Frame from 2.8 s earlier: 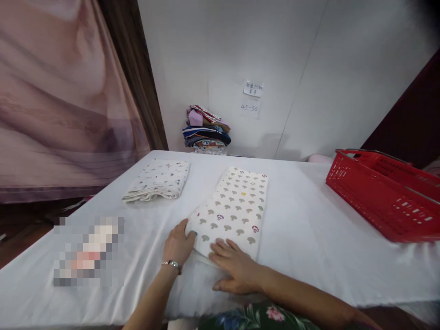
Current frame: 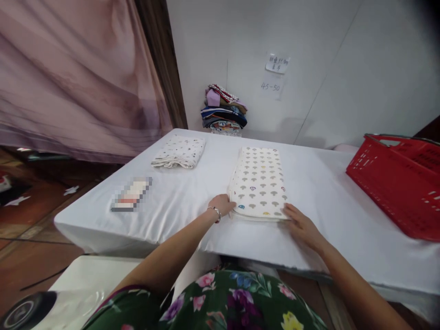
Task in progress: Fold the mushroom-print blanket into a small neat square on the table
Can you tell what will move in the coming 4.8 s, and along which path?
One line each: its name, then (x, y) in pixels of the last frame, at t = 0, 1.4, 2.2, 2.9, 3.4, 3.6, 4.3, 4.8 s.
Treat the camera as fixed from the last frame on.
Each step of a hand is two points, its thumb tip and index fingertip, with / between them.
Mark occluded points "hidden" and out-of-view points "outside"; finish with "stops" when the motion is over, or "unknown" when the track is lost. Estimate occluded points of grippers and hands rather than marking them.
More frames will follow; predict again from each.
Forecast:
white mushroom-print blanket: (259, 182) (287, 195) (255, 179) (247, 172) (246, 171) (250, 175) (253, 179) (253, 179)
left hand: (235, 203)/(229, 204) (241, 157)/(235, 159) (208, 166)/(204, 168) stops
right hand: (287, 219)/(284, 209) (325, 202)/(328, 203) (289, 172)/(290, 172) (297, 194)/(301, 194) (288, 192)/(294, 198) (298, 195)/(306, 200) (285, 206)/(281, 205) (287, 208)/(285, 210)

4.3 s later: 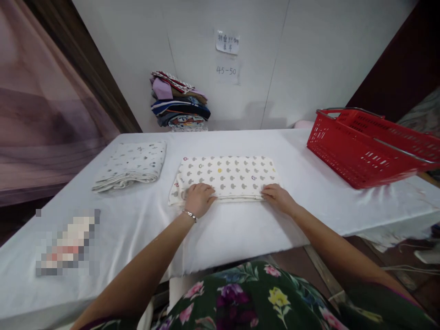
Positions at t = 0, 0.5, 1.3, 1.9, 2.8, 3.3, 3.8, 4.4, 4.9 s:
left hand: (215, 196)/(214, 193) (212, 196)/(212, 197) (219, 193)/(220, 196) (220, 196)/(222, 194) (221, 196)/(226, 197) (226, 197)/(226, 198) stops
right hand: (263, 196)/(260, 196) (266, 198)/(264, 200) (267, 193)/(263, 195) (262, 199)/(257, 196) (257, 199)/(255, 195) (257, 194)/(254, 196) (254, 196)/(250, 195) (253, 194)/(252, 196) (249, 197)/(245, 196)

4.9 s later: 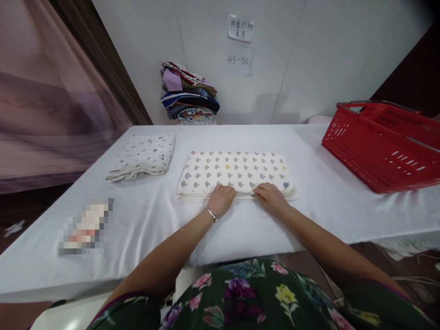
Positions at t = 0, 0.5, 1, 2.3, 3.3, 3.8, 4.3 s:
white mushroom-print blanket: (236, 173) (236, 173) (236, 173) (236, 173) (236, 176) (231, 179) (222, 181)
left hand: (233, 194)/(235, 196) (231, 195)/(235, 194) (220, 196)/(222, 195) (182, 188)/(181, 194) (179, 192)/(178, 197) stops
right hand: (256, 195)/(253, 193) (258, 197)/(253, 194) (261, 199)/(255, 194) (235, 195)/(228, 193) (232, 198)/(226, 197) (192, 156)/(190, 158) (187, 161)/(192, 160)

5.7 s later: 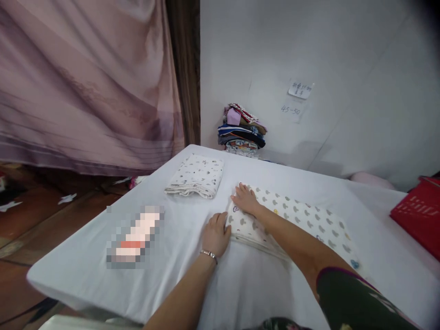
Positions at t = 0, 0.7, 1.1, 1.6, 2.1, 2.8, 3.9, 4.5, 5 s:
left hand: (227, 226)/(227, 215) (228, 221)/(228, 215) (235, 219)/(232, 213) (309, 265)/(312, 257) (354, 281)/(357, 270) (355, 275)/(357, 270) (287, 227)/(276, 211) (286, 211)/(276, 202) (261, 196)/(249, 187)
right hand: (231, 199)/(235, 189) (272, 231)/(273, 216) (305, 239)/(300, 227) (374, 272)/(364, 260) (377, 269)/(368, 258) (376, 277)/(372, 275) (334, 243)/(331, 230) (318, 218)/(325, 212) (304, 208)/(310, 201)

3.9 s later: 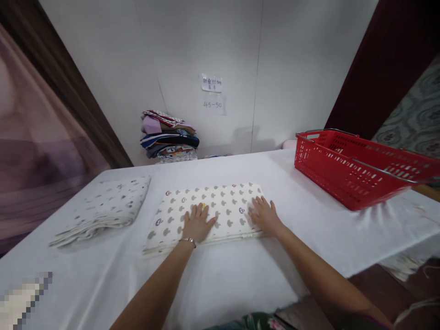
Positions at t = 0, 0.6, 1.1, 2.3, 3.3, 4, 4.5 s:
left hand: (214, 217)/(206, 207) (209, 204)/(205, 199) (189, 199)/(180, 194) (179, 212)/(174, 204) (149, 246)/(148, 255) (145, 263)/(147, 259) (142, 264)/(145, 260)
right hand: (249, 212)/(250, 201) (243, 195)/(250, 187) (228, 193)/(235, 184) (235, 200)/(239, 190) (243, 222)/(243, 210) (178, 254)/(173, 251) (161, 255)/(159, 253)

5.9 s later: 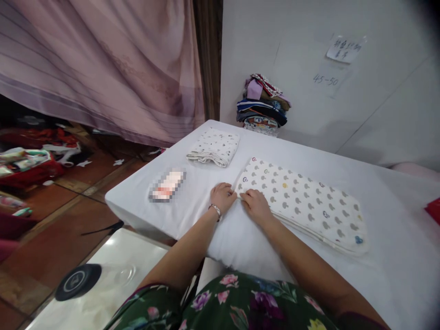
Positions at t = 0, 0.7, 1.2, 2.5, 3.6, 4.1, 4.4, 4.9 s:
left hand: (235, 194)/(235, 196) (234, 192)/(233, 196) (247, 199)/(248, 191) (263, 204)/(264, 203) (301, 222)/(300, 221) (302, 219)/(300, 222) (302, 224)/(301, 224) (305, 219)/(301, 221)
right hand: (244, 201)/(240, 196) (287, 219)/(283, 215) (287, 219)/(282, 215) (355, 253)/(346, 243) (346, 248)/(337, 243) (345, 245)/(336, 241) (344, 248)/(336, 241) (343, 243)/(336, 243)

